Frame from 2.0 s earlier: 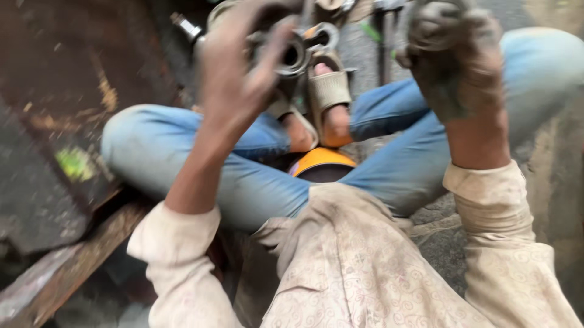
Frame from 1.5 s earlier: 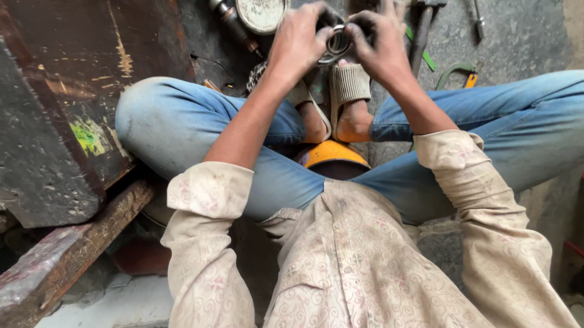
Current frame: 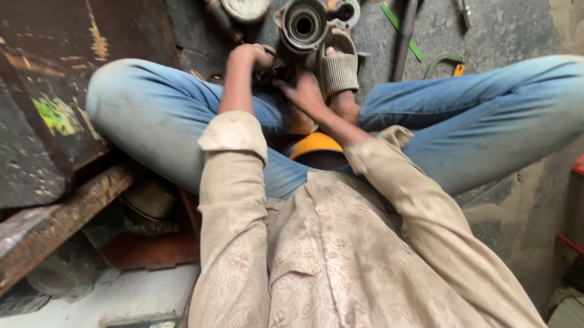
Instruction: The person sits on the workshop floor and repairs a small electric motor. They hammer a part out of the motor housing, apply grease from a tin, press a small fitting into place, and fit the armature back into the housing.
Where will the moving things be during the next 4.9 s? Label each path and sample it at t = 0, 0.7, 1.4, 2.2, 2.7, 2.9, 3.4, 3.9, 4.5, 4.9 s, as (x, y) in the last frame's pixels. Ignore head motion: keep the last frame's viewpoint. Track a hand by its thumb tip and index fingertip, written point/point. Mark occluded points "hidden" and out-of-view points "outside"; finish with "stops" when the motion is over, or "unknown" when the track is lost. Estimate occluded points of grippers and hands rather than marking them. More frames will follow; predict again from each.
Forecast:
round metal motor housing: (305, 26) (305, 26) (308, 22) (314, 17) (312, 17) (312, 17) (315, 22) (312, 18) stops
wooden-handled hammer: (406, 32) (406, 32) (411, 17) (416, 0) outside outside (344, 10) (355, 2) outside outside
small steel punch: hidden hidden (368, 2) outside (308, 3) (307, 3) (313, 10) (319, 15) outside (306, 17)
dark patterned rag: (269, 73) (257, 67) (241, 59) stops
left hand: (270, 61)/(267, 60) (255, 42)/(243, 38) (365, 15)/outside (314, 8)/outside (305, 14)/outside (301, 16)/outside (303, 15)/outside (307, 23)/(315, 3) (303, 11)/outside (304, 22)/(302, 6)
right hand: (273, 81)/(283, 67) (353, 32)/(389, 29) outside (400, 16)/(428, 17) outside outside (338, 35)/(362, 6) (349, 31)/(371, 8) (361, 24)/(387, 3) (358, 26)/(381, 1)

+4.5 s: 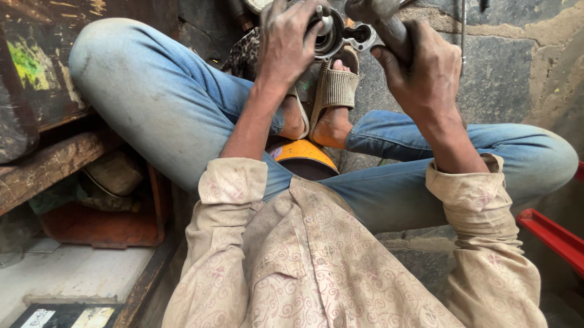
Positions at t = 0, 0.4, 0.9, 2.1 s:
wooden-handled hammer: (391, 29) (387, 32) (363, 50) (365, 47)
small steel punch: (320, 13) (320, 30) hidden hidden
left hand: (318, 24)/(319, 5) (316, 34)/(319, 19) (315, 36)/(322, 17) (316, 31)/(328, 18)
right hand: (375, 52)/(403, 39) (372, 53)/(398, 36) (351, 71)/(375, 49) (356, 71)/(379, 48)

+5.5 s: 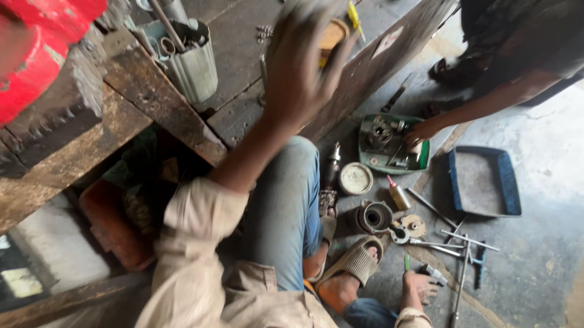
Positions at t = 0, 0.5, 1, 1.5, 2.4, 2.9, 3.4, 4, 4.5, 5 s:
left hand: (352, 36)/(334, 2) (268, 74)/(266, 68) (273, 78)/(274, 74) (279, 79)/(276, 78) (281, 83)/(272, 76) (282, 84)/(272, 76) (284, 83)/(267, 69) (276, 81)/(252, 61) (275, 76)/(257, 58) (274, 77)/(256, 57)
right hand: (413, 268)/(444, 280) (445, 256)/(457, 266) (432, 187)/(437, 191) (370, 193)/(375, 195) (369, 193)/(374, 196) (370, 193)/(375, 196) (370, 192)/(378, 191) stops

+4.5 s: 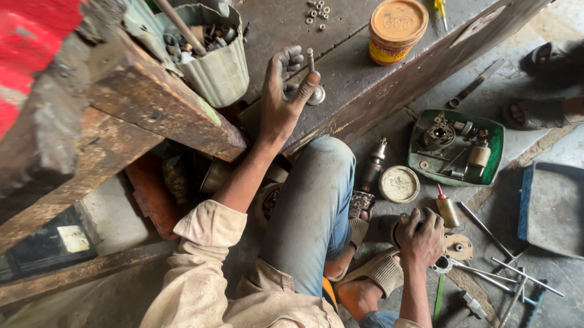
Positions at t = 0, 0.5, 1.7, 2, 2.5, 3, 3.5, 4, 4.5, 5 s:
yellow and blue packet: hidden hidden hidden (355, 139) outside outside outside (470, 308) (428, 240) (425, 294)
left hand: (315, 81)/(298, 51) (314, 82)/(297, 50) (362, 120)/(343, 79) (352, 150)/(364, 136) outside outside outside (469, 321)/(485, 317) (424, 250)/(428, 238) (423, 306)/(414, 296)
right hand: (417, 211)/(426, 209) (415, 211)/(424, 211) (419, 218)/(424, 218) (431, 221)/(436, 213) outside outside outside outside outside (446, 307)/(437, 299)

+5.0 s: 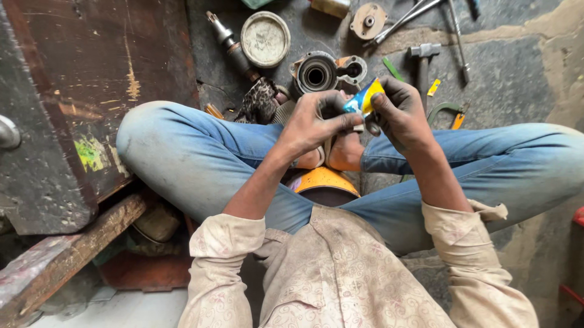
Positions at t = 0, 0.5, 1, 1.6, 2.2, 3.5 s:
yellow and blue packet: (364, 98) (361, 115) (361, 109) (386, 102) (410, 95) (410, 95)
small razor blade: hidden hidden hidden (370, 90) (367, 95) (353, 120)
left hand: (360, 121)/(349, 120) (365, 129)/(362, 124) (359, 117)/(363, 105) (363, 112)/(355, 77) (357, 104)/(345, 56) (338, 120)/(351, 108)
right hand: (378, 96)/(369, 97) (379, 99)/(360, 106) (385, 97)/(371, 95) (373, 99)/(381, 91) (366, 107)/(375, 102) (358, 126)/(357, 115)

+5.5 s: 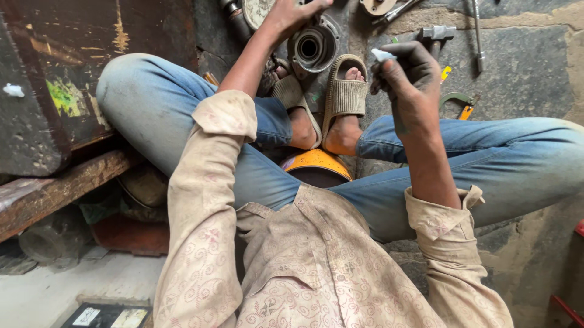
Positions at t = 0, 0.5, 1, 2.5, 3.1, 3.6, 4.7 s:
round metal motor housing: (312, 47) (332, 39) (346, 57) (301, 58) (329, 68) stops
small razor blade: (382, 56) (363, 47) hidden (338, 76) hidden hidden hidden
left hand: (334, 0)/(324, 3) outside (336, 27)/(344, 28) (244, 41)/(232, 6) (286, 33)/(329, 35) (288, 34)/(330, 39) (288, 35)/(332, 44)
right hand: (385, 61)/(384, 52) (363, 53)/(364, 46) (352, 65)/(357, 49) (349, 89)/(356, 76) (346, 68)/(348, 61) (342, 66)/(341, 59) (345, 75)/(342, 64)

